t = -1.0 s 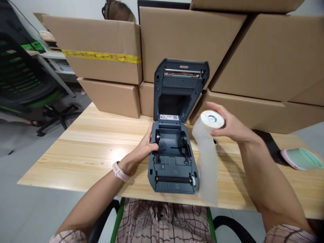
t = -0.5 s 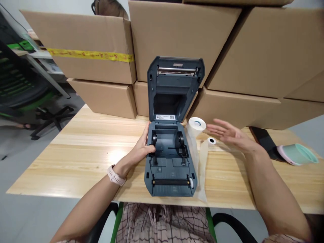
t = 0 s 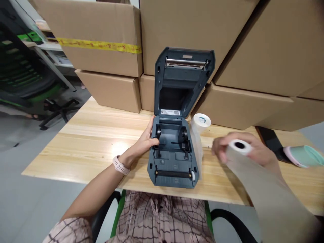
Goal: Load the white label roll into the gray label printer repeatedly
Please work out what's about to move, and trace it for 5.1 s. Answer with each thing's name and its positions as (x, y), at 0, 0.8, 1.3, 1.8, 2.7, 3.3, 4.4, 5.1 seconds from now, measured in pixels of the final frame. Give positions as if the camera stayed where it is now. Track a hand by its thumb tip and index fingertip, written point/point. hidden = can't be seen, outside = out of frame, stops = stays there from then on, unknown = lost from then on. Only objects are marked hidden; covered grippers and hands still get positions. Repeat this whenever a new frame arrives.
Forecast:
gray label printer: (173, 130) (171, 128) (171, 127) (174, 126) (179, 142) (179, 146) (175, 145) (184, 144)
small white paper roll: (239, 150) (169, 142) stops
left hand: (161, 142)/(157, 115) (163, 142)/(157, 114) (167, 140)/(156, 114) (155, 124)/(159, 115) (160, 185)/(175, 167) (148, 195)/(155, 200) (157, 185)/(146, 157) (147, 170)/(149, 138)
right hand: (224, 158)/(198, 144) (178, 181)/(170, 164) (175, 198)/(166, 177) (220, 65)/(201, 61) (163, 156)/(151, 137) (160, 155)/(152, 139) (173, 191)/(173, 162) (208, 190)/(216, 132)

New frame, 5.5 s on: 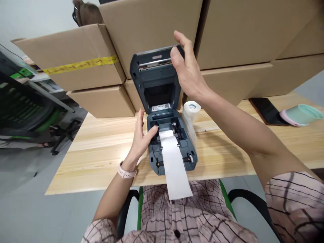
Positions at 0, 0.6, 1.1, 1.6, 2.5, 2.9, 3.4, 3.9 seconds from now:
large white label roll: (191, 111) (191, 111) (191, 111) (191, 111) (173, 126) (165, 131) stops
small white paper roll: (166, 134) (166, 134) (168, 137) (211, 126) stops
left hand: (158, 125)/(142, 107) (160, 134)/(147, 115) (157, 137)/(147, 112) (156, 137)/(147, 112) (155, 139)/(148, 113) (155, 139)/(148, 113) (156, 139)/(151, 114) (167, 140)/(154, 115)
right hand: (170, 48)/(174, 33) (168, 130)/(166, 132) (174, 140)/(158, 136) (211, 131)/(206, 126) unknown

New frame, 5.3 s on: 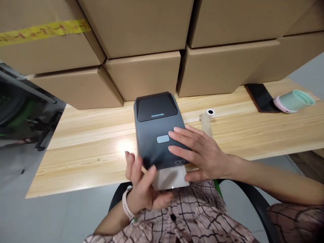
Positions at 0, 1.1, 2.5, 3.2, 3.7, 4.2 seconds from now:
gray label printer: (161, 132) (161, 132) (162, 131) (155, 109) (157, 108) (157, 110)
large white label roll: (158, 122) (158, 122) (158, 122) (158, 122) (155, 123) (196, 95)
left hand: (170, 192)/(154, 168) (166, 176)/(171, 200) (134, 171)/(132, 143) (148, 132)/(137, 106) (143, 132)/(139, 114) (143, 132)/(141, 113)
right hand: (183, 184)/(167, 150) (178, 186)/(170, 154) (200, 172)/(190, 129) (151, 53)/outside (157, 132)/(138, 110) (193, 107)/(184, 71)

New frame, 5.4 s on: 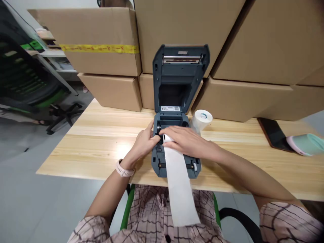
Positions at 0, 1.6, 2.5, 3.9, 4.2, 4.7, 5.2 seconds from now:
gray label printer: (175, 120) (173, 118) (179, 129) (179, 143) (178, 142) (176, 141) (180, 124)
left hand: (157, 138)/(157, 120) (164, 135)/(159, 120) (142, 116)/(147, 115) (188, 201)/(177, 214) (170, 187)/(162, 207) (158, 172)/(148, 145) (163, 123)/(149, 96)
right hand: (164, 145)/(159, 136) (175, 172)/(171, 164) (232, 86)/(196, 86) (180, 152)/(172, 150) (183, 161)/(171, 152) (194, 177)/(200, 145) (195, 104)/(219, 63)

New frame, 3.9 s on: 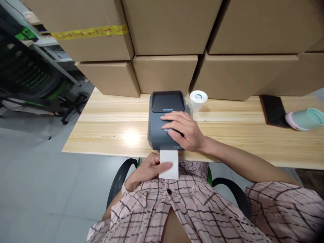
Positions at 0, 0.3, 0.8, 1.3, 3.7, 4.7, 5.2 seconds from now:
gray label printer: (168, 122) (168, 121) (168, 121) (169, 104) (167, 104) (167, 101) (167, 100)
large white label roll: (197, 101) (197, 101) (197, 101) hidden (194, 93) (166, 113) (166, 113)
left hand: (175, 164)/(168, 174) (162, 156)/(158, 170) (154, 146)/(145, 126) (154, 105)/(140, 79) (154, 119)/(151, 98) (157, 117)/(152, 98) (160, 123)/(155, 101)
right hand: (169, 128)/(163, 128) (172, 135)/(163, 129) (182, 148)/(189, 122) (181, 83)/(202, 36) (189, 96)/(181, 86) (173, 145)/(162, 132) (174, 151)/(164, 137)

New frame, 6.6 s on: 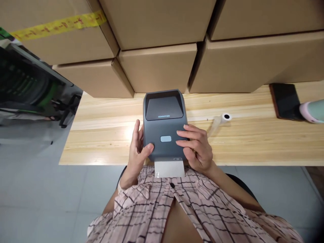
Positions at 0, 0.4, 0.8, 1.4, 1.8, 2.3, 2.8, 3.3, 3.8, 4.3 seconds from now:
gray label printer: (165, 127) (165, 127) (166, 128) (166, 128) (165, 128) (166, 121) (164, 103) (164, 102) (163, 105) (165, 106)
large white label roll: (164, 118) (164, 118) (164, 118) (164, 118) (164, 118) (164, 118) (164, 118) (163, 118) (182, 108) (202, 98)
left hand: (153, 143)/(139, 120) (150, 159)/(150, 177) (159, 169)/(148, 185) (150, 156)/(142, 133) (143, 155)/(141, 133) (124, 134)/(128, 110) (155, 124)/(147, 97) (151, 124)/(145, 101) (149, 125)/(149, 104) (149, 125)/(149, 104)
right hand: (184, 147)/(175, 145) (184, 144)/(175, 141) (181, 159)/(168, 140) (185, 157)/(188, 127) (187, 157)/(188, 127) (195, 148)/(197, 97) (170, 51)/outside (159, 127)/(148, 106) (181, 122)/(160, 78) (200, 103)/(194, 79)

